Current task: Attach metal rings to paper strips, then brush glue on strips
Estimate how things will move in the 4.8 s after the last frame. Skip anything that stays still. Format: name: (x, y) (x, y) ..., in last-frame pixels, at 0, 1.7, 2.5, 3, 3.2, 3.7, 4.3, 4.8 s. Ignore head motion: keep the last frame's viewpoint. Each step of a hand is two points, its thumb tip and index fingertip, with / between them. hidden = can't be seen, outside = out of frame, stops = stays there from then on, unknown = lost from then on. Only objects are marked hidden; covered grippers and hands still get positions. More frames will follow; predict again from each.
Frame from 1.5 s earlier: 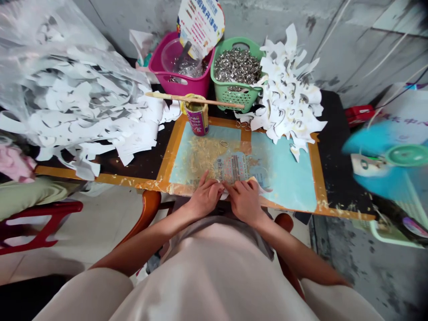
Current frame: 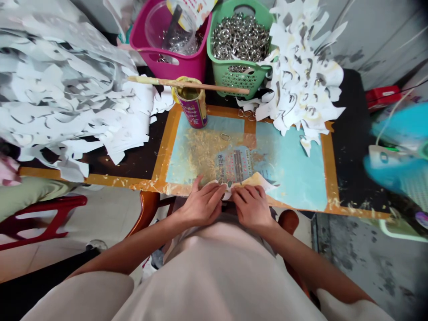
white die-cut paper strip: (229, 191) (217, 199) (221, 195) (221, 189) (224, 193) (221, 187) (226, 193) (218, 196)
left hand: (218, 201)/(230, 188) (226, 201)/(229, 187) (228, 195)/(226, 193) (226, 175)/(216, 192) (224, 181)/(221, 193) (224, 188)/(216, 198) (225, 187)/(220, 195) (212, 184)/(216, 187)
right hand: (236, 201)/(230, 194) (234, 197)/(239, 199) (236, 188)/(233, 192) (234, 194)/(219, 194) (237, 191)/(227, 192) (227, 182)/(237, 174) (225, 186)/(232, 188) (219, 188)/(221, 189)

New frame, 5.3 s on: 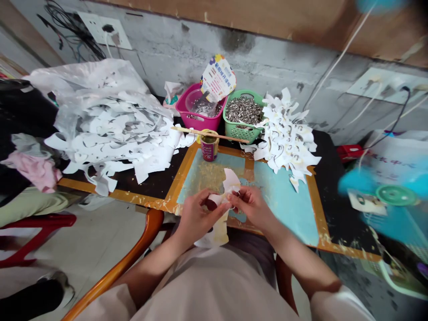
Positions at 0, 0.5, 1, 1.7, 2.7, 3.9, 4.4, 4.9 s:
white die-cut paper strip: (223, 204) (227, 220) (220, 216) (209, 206) (203, 204) (207, 221) (209, 217) (231, 209)
small metal ring: (231, 209) (230, 207) (229, 206) (233, 175) (221, 200) (211, 218) (216, 217) hidden
left hand: (228, 206)/(219, 199) (231, 213)/(222, 229) (221, 206)/(222, 214) (208, 203)/(209, 200) (199, 205)/(205, 207) (207, 226)/(199, 225) (214, 229)/(204, 222) (219, 204)/(216, 190)
right hand: (228, 196)/(234, 205) (228, 208)/(236, 215) (230, 187)/(228, 200) (233, 174)/(232, 181) (221, 202)/(223, 201) (213, 220)/(212, 219) (220, 217)/(219, 220) (238, 203)/(233, 206)

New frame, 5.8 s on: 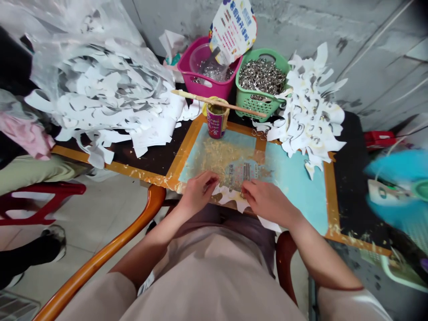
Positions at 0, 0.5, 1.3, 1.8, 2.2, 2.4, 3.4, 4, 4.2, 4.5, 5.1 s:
left hand: (216, 182)/(219, 182) (215, 180)/(213, 168) (234, 192)/(238, 196) (233, 193)/(237, 195) (231, 194)/(236, 197) (233, 193)/(237, 195) (231, 194)/(238, 195) (228, 196)/(238, 193) (236, 192)/(241, 189) (238, 193)/(239, 194) (235, 194)/(244, 193)
right hand: (249, 193)/(247, 195) (237, 188)/(237, 190) (243, 199)/(240, 195) (241, 192)/(236, 193) (240, 192)/(235, 195) (241, 193)/(238, 195) (244, 198)/(239, 195) (246, 205)/(240, 190) (246, 204)/(241, 190) (247, 204)/(242, 193) (244, 207)/(234, 197)

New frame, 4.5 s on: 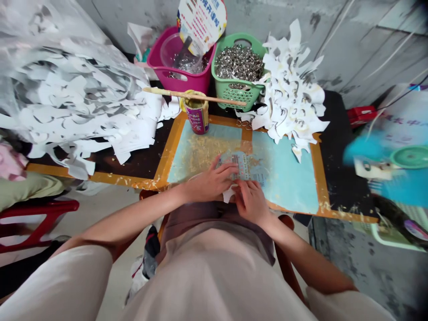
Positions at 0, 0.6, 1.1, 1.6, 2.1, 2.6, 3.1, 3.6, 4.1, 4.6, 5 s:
left hand: (228, 185)/(229, 187) (225, 187)/(233, 185) (220, 192)/(225, 189) (223, 187)/(231, 188) (218, 187)/(222, 188) (224, 186)/(233, 190) (226, 192)/(233, 192) (220, 187)/(221, 192) (219, 190)/(222, 193) (218, 205)/(229, 194) (219, 206)/(229, 194)
right hand: (239, 195)/(232, 186) (235, 199)/(225, 190) (235, 199)/(225, 192) (235, 200)/(225, 191) (232, 193)/(224, 182) (231, 189)/(231, 173) (229, 188)/(234, 171) (227, 192)/(224, 181) (227, 192)/(224, 181) (236, 197)/(230, 195) (231, 188)/(232, 188)

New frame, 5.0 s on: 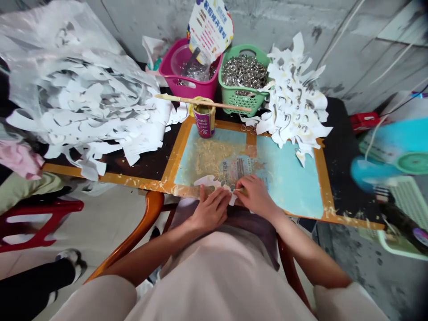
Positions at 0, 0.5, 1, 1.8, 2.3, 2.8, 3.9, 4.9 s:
white die-cut paper strip: (229, 191) (228, 187) (231, 182) (226, 193) (222, 194) (221, 195) (230, 208) (225, 204)
small metal ring: hidden (237, 190) (243, 192) (234, 190) (230, 190) hidden hidden (227, 205)
left hand: (224, 208)/(234, 196) (233, 200)/(228, 203) (236, 196)/(229, 194) (235, 197)/(226, 187) (228, 190)/(225, 189) (225, 188)/(223, 190) (228, 203)/(237, 199) (221, 203)/(222, 203)
right hand: (236, 190)/(238, 190) (238, 194)/(245, 181) (241, 203)/(242, 183) (240, 190)/(233, 190) (234, 189)/(232, 190) (233, 189)/(229, 189) (234, 198)/(231, 206) (230, 204)/(228, 207)

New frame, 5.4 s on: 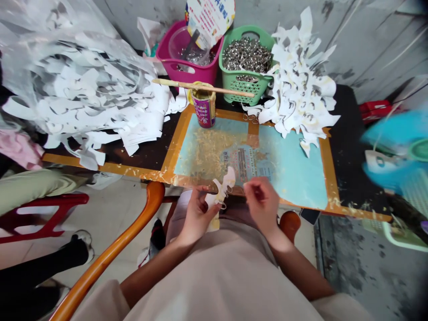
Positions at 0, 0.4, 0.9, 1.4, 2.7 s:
left hand: (224, 202)/(209, 191) (222, 204)/(208, 192) (223, 206)/(207, 194) (225, 204)/(213, 196) (234, 209)/(222, 211)
right hand: (246, 188)/(244, 191) (225, 206)/(221, 206) (227, 200)/(227, 203) (227, 200)/(231, 200) (230, 191)/(237, 205)

